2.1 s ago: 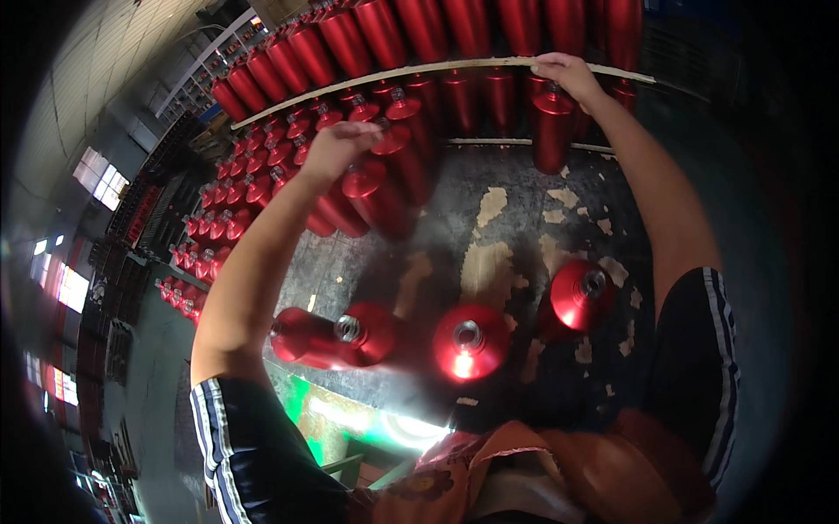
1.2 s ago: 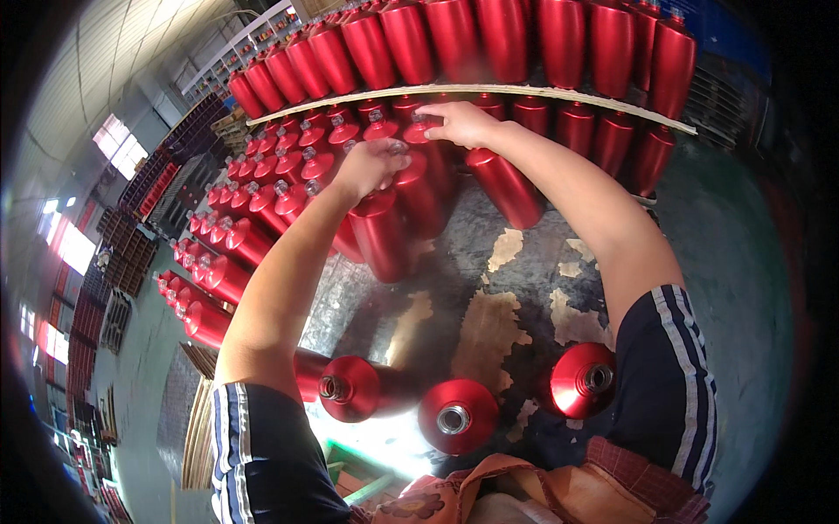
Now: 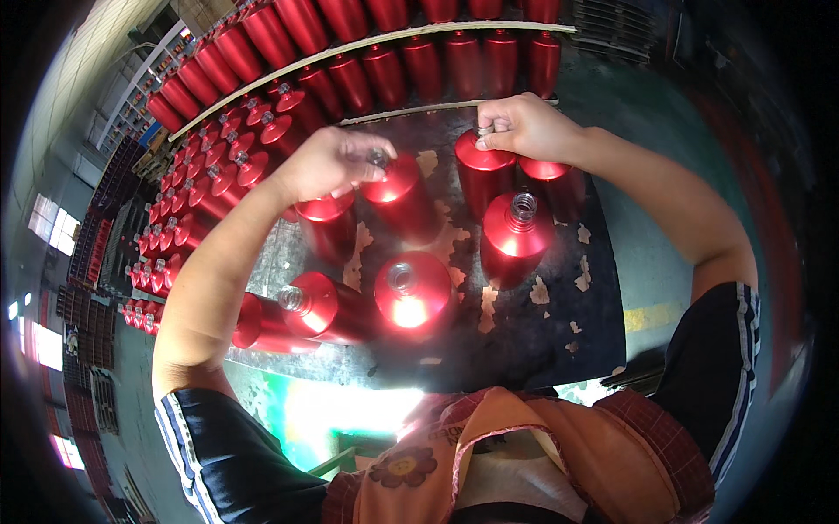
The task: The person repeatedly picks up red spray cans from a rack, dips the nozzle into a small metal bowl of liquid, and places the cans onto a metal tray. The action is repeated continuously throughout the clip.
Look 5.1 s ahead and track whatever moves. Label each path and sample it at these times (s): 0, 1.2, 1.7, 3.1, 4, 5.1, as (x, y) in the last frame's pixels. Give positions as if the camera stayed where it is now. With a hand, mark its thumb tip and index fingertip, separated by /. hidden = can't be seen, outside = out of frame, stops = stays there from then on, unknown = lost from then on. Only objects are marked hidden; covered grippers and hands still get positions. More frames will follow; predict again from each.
red metallic bottle: (325, 309) (325, 309) (328, 324) (299, 413) outside hidden
red metallic bottle: (515, 238) (515, 238) (517, 252) (332, 390) (464, 481) outside
red metallic bottle: (552, 185) (563, 161) stops
red metallic bottle: (328, 225) (314, 205) stops
left hand: (378, 172)/(389, 155) (346, 323)/(330, 275) (357, 333)/(332, 309) (302, 410)/(310, 398) outside outside
right hand: (482, 147)/(490, 136) (528, 265)/(505, 223) (519, 253)/(509, 216) (343, 377)/(325, 393) (460, 427)/(446, 450) outside

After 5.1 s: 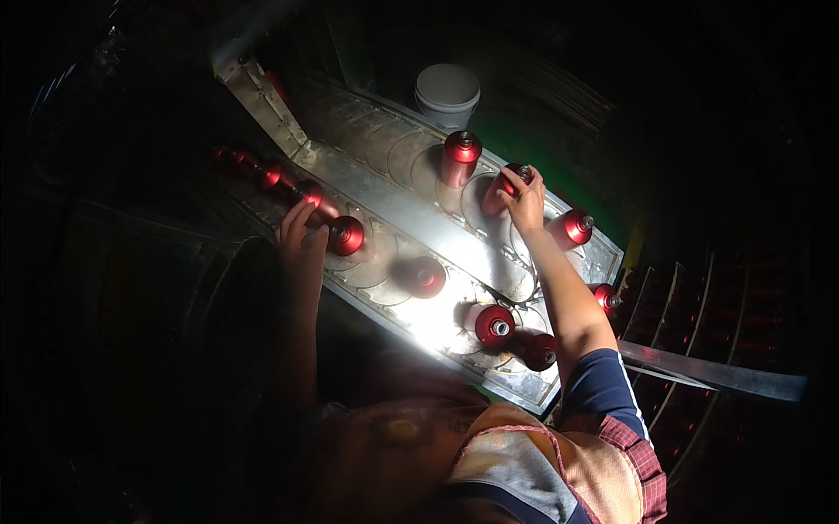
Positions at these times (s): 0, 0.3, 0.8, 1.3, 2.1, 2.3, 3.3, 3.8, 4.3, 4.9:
red metallic bottle: (506, 189) (366, 148) (366, 148) (366, 148) hidden hidden hidden hidden hidden hidden
red metallic bottle: hidden hidden hidden hidden (764, 405) (755, 406) (609, 276) (624, 277) (437, 348) (289, 213)
red metallic bottle: hidden hidden hidden hidden outside outside (695, 381) (685, 391) (549, 480) (431, 410)
left hand: (322, 228)/(313, 205) (324, 200)/(312, 180) (349, 210)/(343, 199) (493, 383)/(499, 385) unknown
right hand: (500, 195)/(503, 170) (521, 226)/(519, 204) (589, 338)/(591, 326) outside unknown

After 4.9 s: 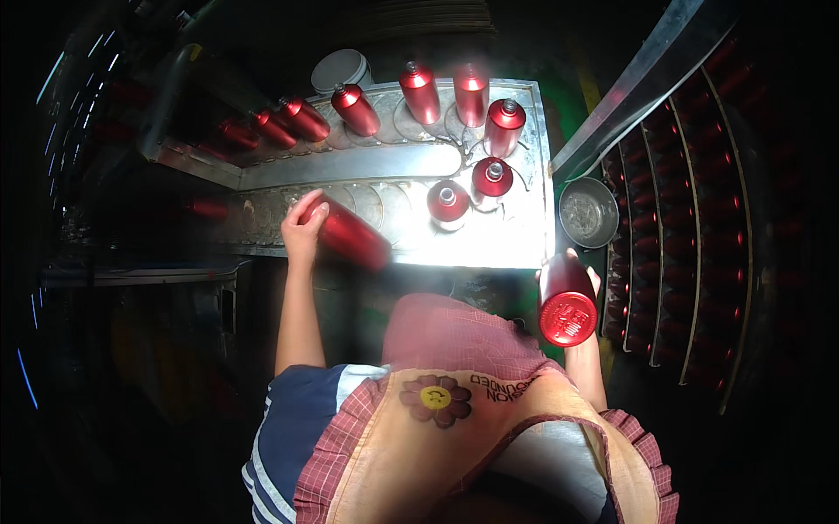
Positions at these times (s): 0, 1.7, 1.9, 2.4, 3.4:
red metallic bottle: hidden (788, 279) (790, 280) (753, 231) (699, 187)
red metallic bottle: hidden (774, 338) (772, 348) (749, 281) (721, 246)
left hand: (328, 206)/(324, 193) (784, 272)/(793, 266) (783, 270)/(791, 266) (718, 188)/(713, 196) (664, 175)/(668, 183)
right hand: (590, 267)/(565, 255) (776, 332)/(784, 330) (771, 354)/(780, 356) (752, 274)/(747, 258) (710, 233)/(707, 221)

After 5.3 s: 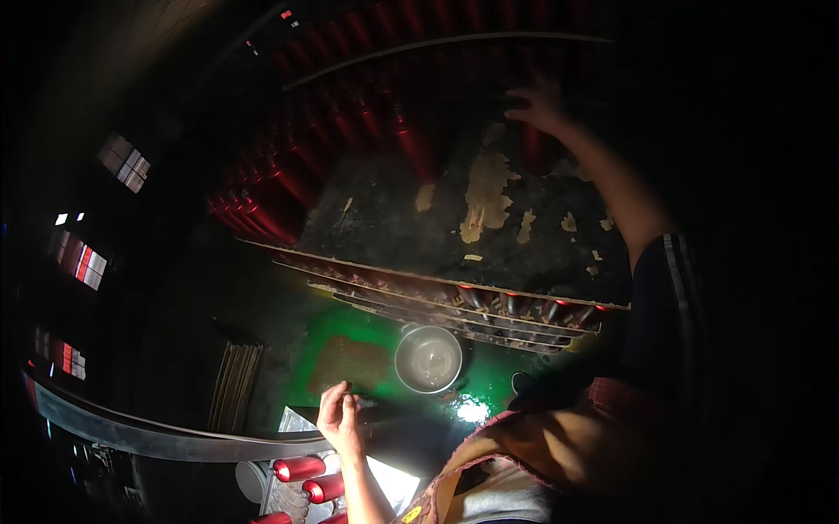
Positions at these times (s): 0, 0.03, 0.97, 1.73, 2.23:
red metallic bottle: (418, 152) (418, 152) (376, 225) (335, 333) (326, 331)
red metallic bottle: (539, 141) (539, 141) (558, 172) (373, 276) (375, 279)
left hand: (350, 400)/(346, 389) (344, 373)/(340, 360) (344, 220)/(329, 212) (333, 336)/(356, 326) (326, 333)/(348, 320)
right hand: (509, 122)/(506, 97) (510, 121)/(508, 98) (580, 152)/(580, 128) (375, 270)/(351, 283) (380, 278)/(358, 296)

